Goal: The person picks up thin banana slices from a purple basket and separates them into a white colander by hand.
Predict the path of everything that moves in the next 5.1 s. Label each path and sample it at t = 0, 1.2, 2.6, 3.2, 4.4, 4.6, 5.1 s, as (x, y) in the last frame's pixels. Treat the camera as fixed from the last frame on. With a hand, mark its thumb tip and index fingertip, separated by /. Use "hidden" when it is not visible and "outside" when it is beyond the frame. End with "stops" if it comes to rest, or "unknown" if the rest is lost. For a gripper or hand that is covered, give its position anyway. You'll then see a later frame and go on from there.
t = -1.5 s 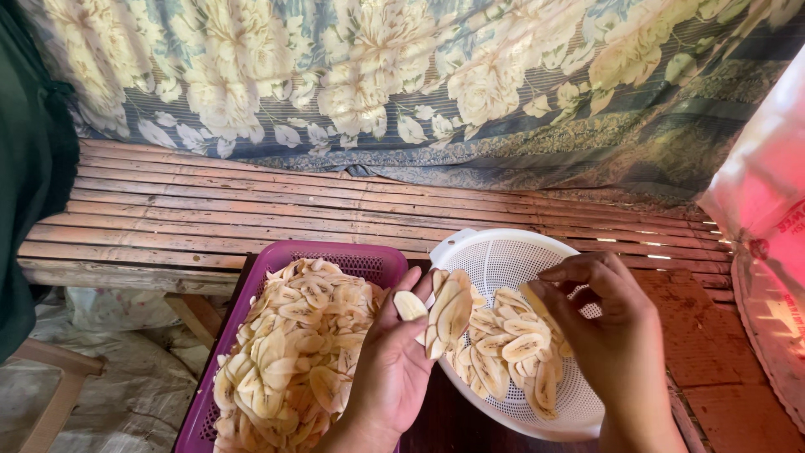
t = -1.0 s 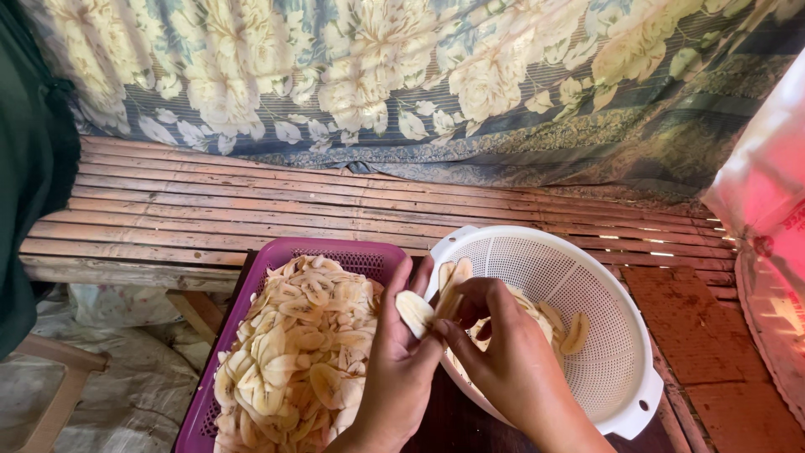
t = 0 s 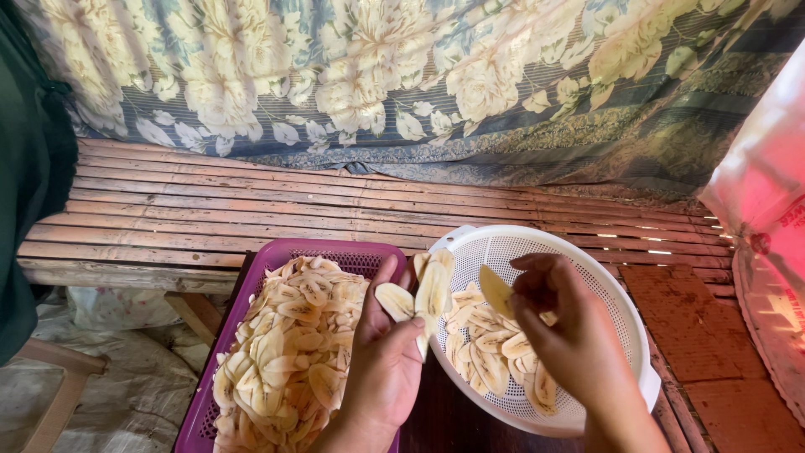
bunch of banana slices: (421, 294) (426, 296) (438, 312) (438, 308) (451, 320) (447, 313) (457, 330)
left hand: (418, 322)/(394, 260) (418, 315)/(396, 267) (419, 308)/(419, 284) (422, 313)/(421, 287) (454, 347)/(458, 296) (446, 342)/(445, 291) (461, 348)/(468, 314)
right hand: (510, 304)/(510, 272) (460, 355)/(467, 342) (460, 365)/(462, 349) (544, 278)/(556, 260) (507, 316)/(503, 304) (544, 296)/(541, 277) (486, 318)/(482, 293)

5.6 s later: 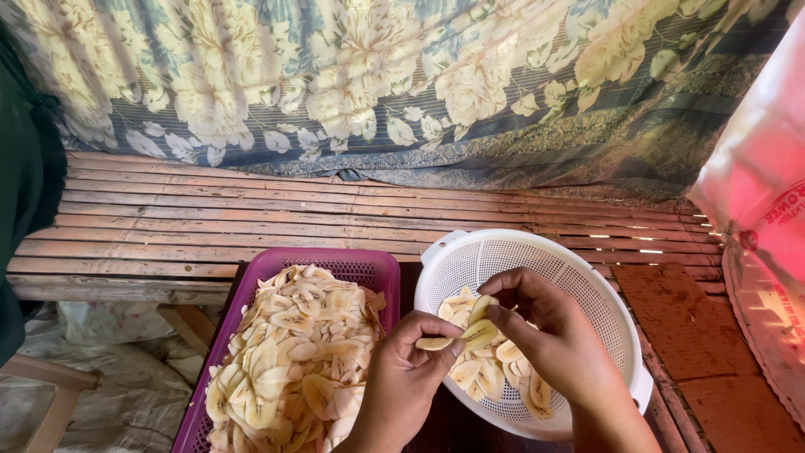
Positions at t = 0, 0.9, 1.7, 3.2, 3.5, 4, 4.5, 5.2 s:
bunch of banana slices: (463, 332) (446, 320) (455, 324) hidden hidden hidden hidden hidden
bunch of banana slices: hidden hidden hidden hidden (350, 242) (444, 297) (440, 296) (448, 312)
left hand: (461, 346)/(458, 338) (434, 323)/(451, 317) (470, 350)/(450, 282) (356, 281)/(352, 278) (347, 247)/(343, 245) (430, 336)/(441, 276) (426, 335)/(440, 275) (427, 334)/(427, 291)
right hand: (491, 312)/(485, 295) (477, 319)/(467, 294) (467, 345)/(462, 312) (558, 280)/(549, 259) (549, 287)/(538, 266) (469, 361)/(455, 321) (457, 355)/(447, 327) (511, 292)/(502, 276)

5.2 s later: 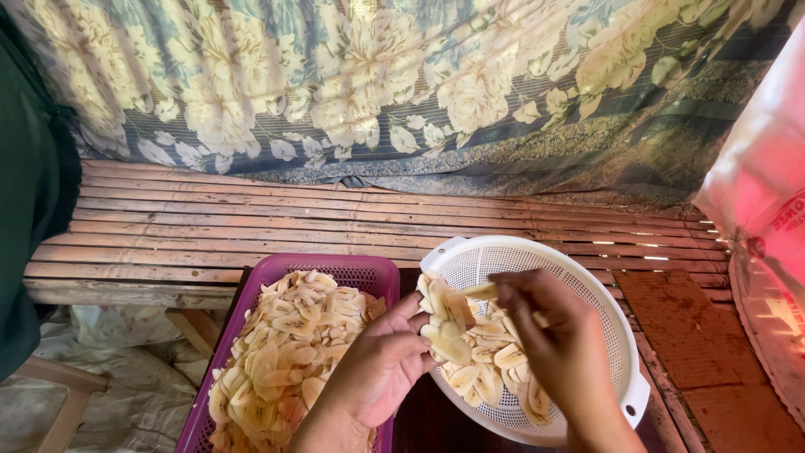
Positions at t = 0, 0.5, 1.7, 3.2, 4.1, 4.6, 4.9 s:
bunch of banana slices: (443, 317) (433, 309) (411, 292) (432, 300) (452, 329) (431, 305) (463, 327)
left hand: (421, 339)/(423, 296) (423, 332)/(427, 281) (405, 302)/(416, 278) (410, 298)/(433, 292) (440, 314)/(460, 319) (408, 294)/(432, 290) (443, 319)/(461, 316)
right hand: (503, 297)/(495, 282) (483, 313)/(475, 285) (457, 327)/(456, 306) (544, 290)/(535, 265) (463, 327)/(465, 308) (524, 320)/(515, 310) (494, 308)/(492, 281)

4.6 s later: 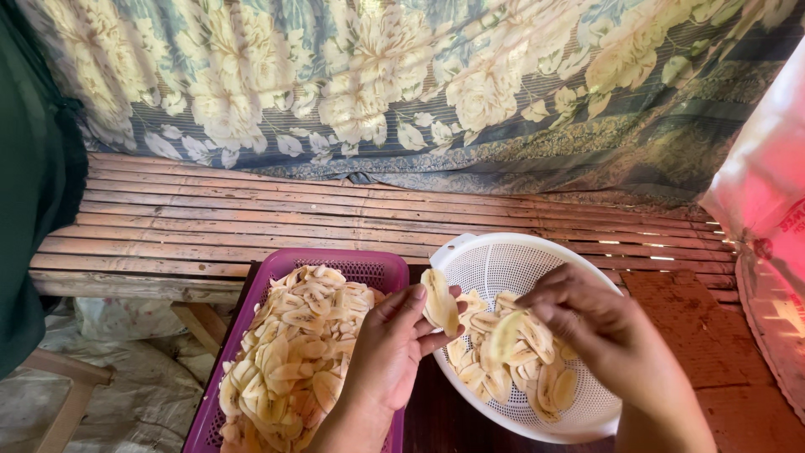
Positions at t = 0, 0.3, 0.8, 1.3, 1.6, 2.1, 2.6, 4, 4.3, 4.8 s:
bunch of banana slices: (440, 302) (471, 324) (446, 308) (458, 311) (457, 306) (455, 299) (465, 325) (458, 315) (470, 307) hidden
left hand: (418, 291)/(440, 288) (451, 316)/(469, 313) (421, 290)/(448, 285) (431, 298)/(454, 289) (434, 304)/(458, 287) (460, 326)/(458, 281) (462, 335)/(466, 300) (454, 312)/(460, 296) (463, 318)/(463, 284) (334, 293)/(347, 256)
right hand: (534, 318)/(525, 308) (503, 306)/(502, 279) (515, 324)/(504, 313) (491, 317)/(488, 297) (469, 335)/(462, 302) (472, 321)/(464, 299) (517, 291)/(511, 272) (526, 284)/(521, 260) (487, 314)/(479, 293) (572, 260)/(566, 244)

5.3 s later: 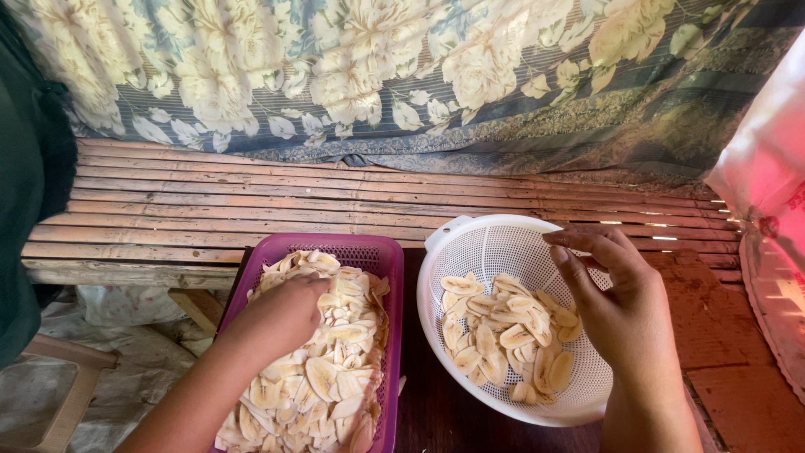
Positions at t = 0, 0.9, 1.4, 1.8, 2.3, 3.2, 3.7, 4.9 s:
bunch of banana slices: hidden hidden (297, 274) (277, 252) (399, 269) (432, 301) (417, 286) (416, 285)
left hand: (314, 305)/(328, 281) (300, 310)/(300, 279) (289, 268)/(284, 252) (263, 238)/(276, 229) (371, 259)/(397, 239) (397, 277)/(424, 270) (395, 279)/(416, 259) (390, 275)/(417, 261)
right hand: (555, 253)/(551, 238) (547, 259)/(545, 241) (545, 261)/(539, 244) (515, 280)/(506, 260) (473, 307)/(486, 249) (474, 321)/(460, 299) (575, 255)/(580, 232) (475, 342)/(475, 330)

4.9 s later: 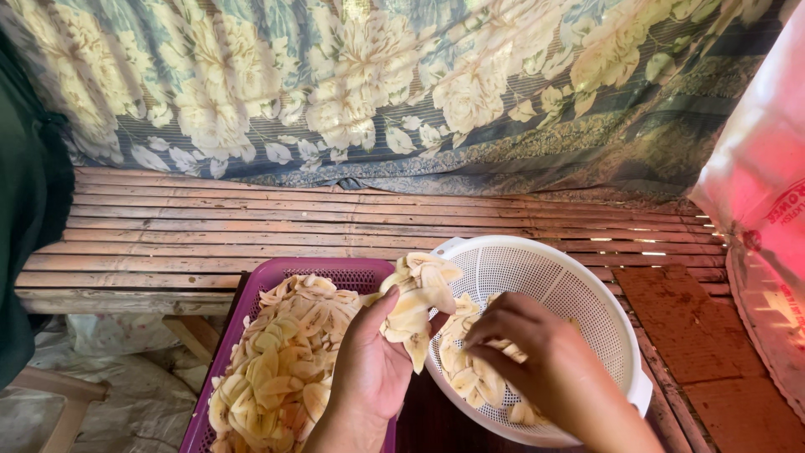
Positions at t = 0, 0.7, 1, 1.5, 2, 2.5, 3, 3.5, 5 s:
bunch of banana slices: (415, 299) (438, 309) (445, 308) (436, 315) (448, 316) (447, 307) (453, 321) (436, 318) (425, 320)
left hand: (390, 290)/(415, 276) (390, 299)/(427, 288) (407, 307)/(437, 299) (408, 296)/(441, 285) (458, 331)/(458, 303) (459, 332)/(455, 298) (458, 331)/(464, 309) (438, 316)/(437, 286) (418, 301)/(421, 288)
right hand: (473, 354)/(473, 342) (441, 351)/(435, 323) (435, 348)/(432, 316) (483, 309)/(475, 303) (487, 298)/(473, 295) (566, 275)/(545, 271) (491, 309)/(478, 283) (537, 286)/(531, 273) (482, 322)/(474, 307)

